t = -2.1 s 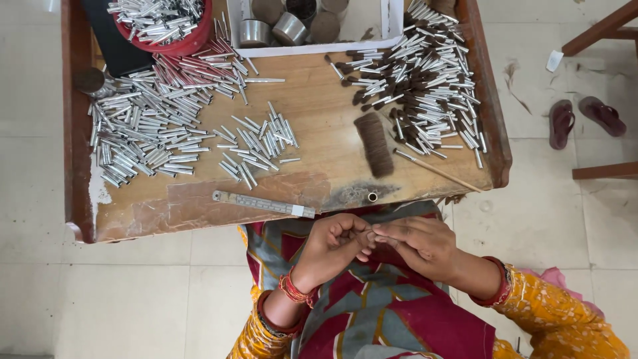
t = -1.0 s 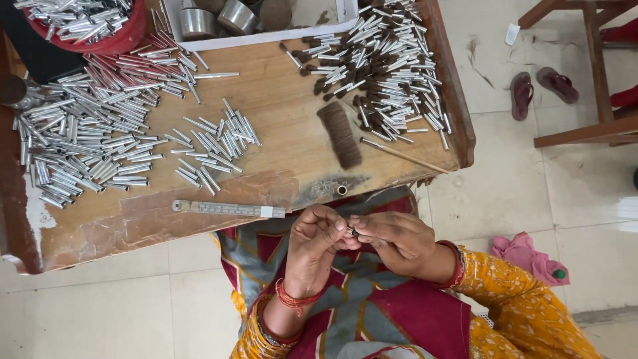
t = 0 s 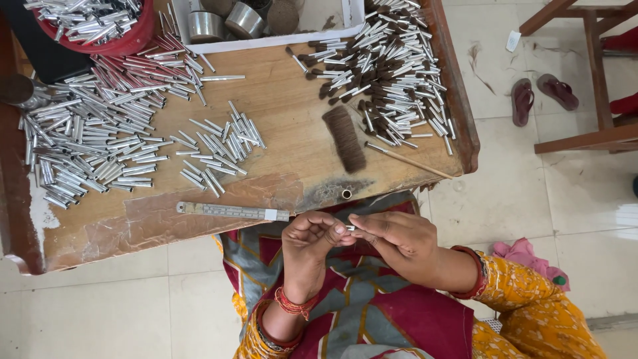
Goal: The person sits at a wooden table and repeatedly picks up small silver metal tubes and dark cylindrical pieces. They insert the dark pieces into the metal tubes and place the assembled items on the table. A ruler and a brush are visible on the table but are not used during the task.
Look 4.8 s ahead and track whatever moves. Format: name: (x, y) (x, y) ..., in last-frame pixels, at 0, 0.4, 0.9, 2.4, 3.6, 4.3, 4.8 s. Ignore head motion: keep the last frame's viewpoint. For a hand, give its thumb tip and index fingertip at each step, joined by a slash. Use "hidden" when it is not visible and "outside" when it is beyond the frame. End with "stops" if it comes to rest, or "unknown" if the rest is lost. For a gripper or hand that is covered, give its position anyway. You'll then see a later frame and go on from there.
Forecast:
silver metal tube: (349, 228) (350, 230) (348, 227) (297, 199) (339, 208) (351, 213) (352, 215)
thin wooden stick with metal tip: (410, 161) (410, 161) (410, 161) (394, 194) (407, 162) stops
left hand: (339, 226)/(334, 222) (339, 228)/(334, 223) (338, 228)/(335, 223) (298, 202)/(298, 196) (341, 216)/(335, 207) (351, 224)/(346, 217) (351, 227)/(347, 217)
right hand: (363, 235)/(355, 218) (363, 240)/(356, 206) (365, 239)/(357, 222) (402, 202)/(390, 187) (383, 185)/(380, 175) (353, 213)/(355, 208) (354, 214)/(359, 209)

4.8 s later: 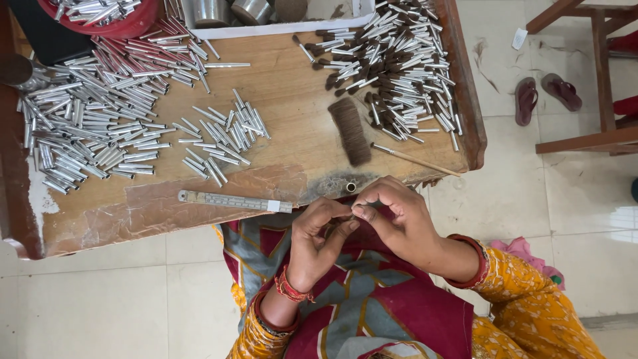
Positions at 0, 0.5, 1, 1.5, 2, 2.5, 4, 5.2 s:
silver metal tube: (356, 211) (338, 215) (298, 212) (297, 208) (372, 158) hidden hidden hidden
small tuft of brown bristles: hidden hidden hidden hidden hidden hidden (371, 182) (375, 220)
left hand: (354, 224)/(351, 214) (337, 253)/(338, 243) (268, 222)/(259, 205) (269, 219)/(260, 202) (291, 206)/(283, 191) (360, 154)/(361, 119) (364, 161)/(354, 106) (363, 220)/(363, 221)
right hand: (359, 210)/(364, 205) (341, 226)/(342, 219) (313, 221)/(297, 211) (309, 218)/(295, 208) (378, 174)/(369, 158) (398, 188)/(375, 177) (379, 193)/(374, 183) (377, 231)/(372, 211)

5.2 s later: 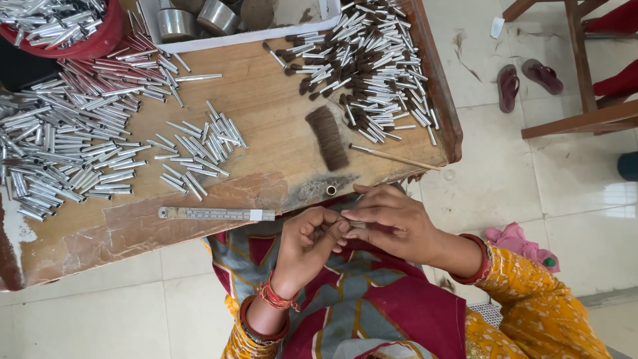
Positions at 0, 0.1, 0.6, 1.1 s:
small tuft of brown bristles: (353, 223) (350, 225) (347, 194) (340, 192)
left hand: (342, 224)/(343, 225) (343, 225)/(345, 226) (325, 206)/(315, 192) (334, 203)/(334, 190)
right hand: (355, 234)/(348, 215) (358, 230)/(349, 219) (357, 197)/(353, 191) (351, 200)/(344, 191)

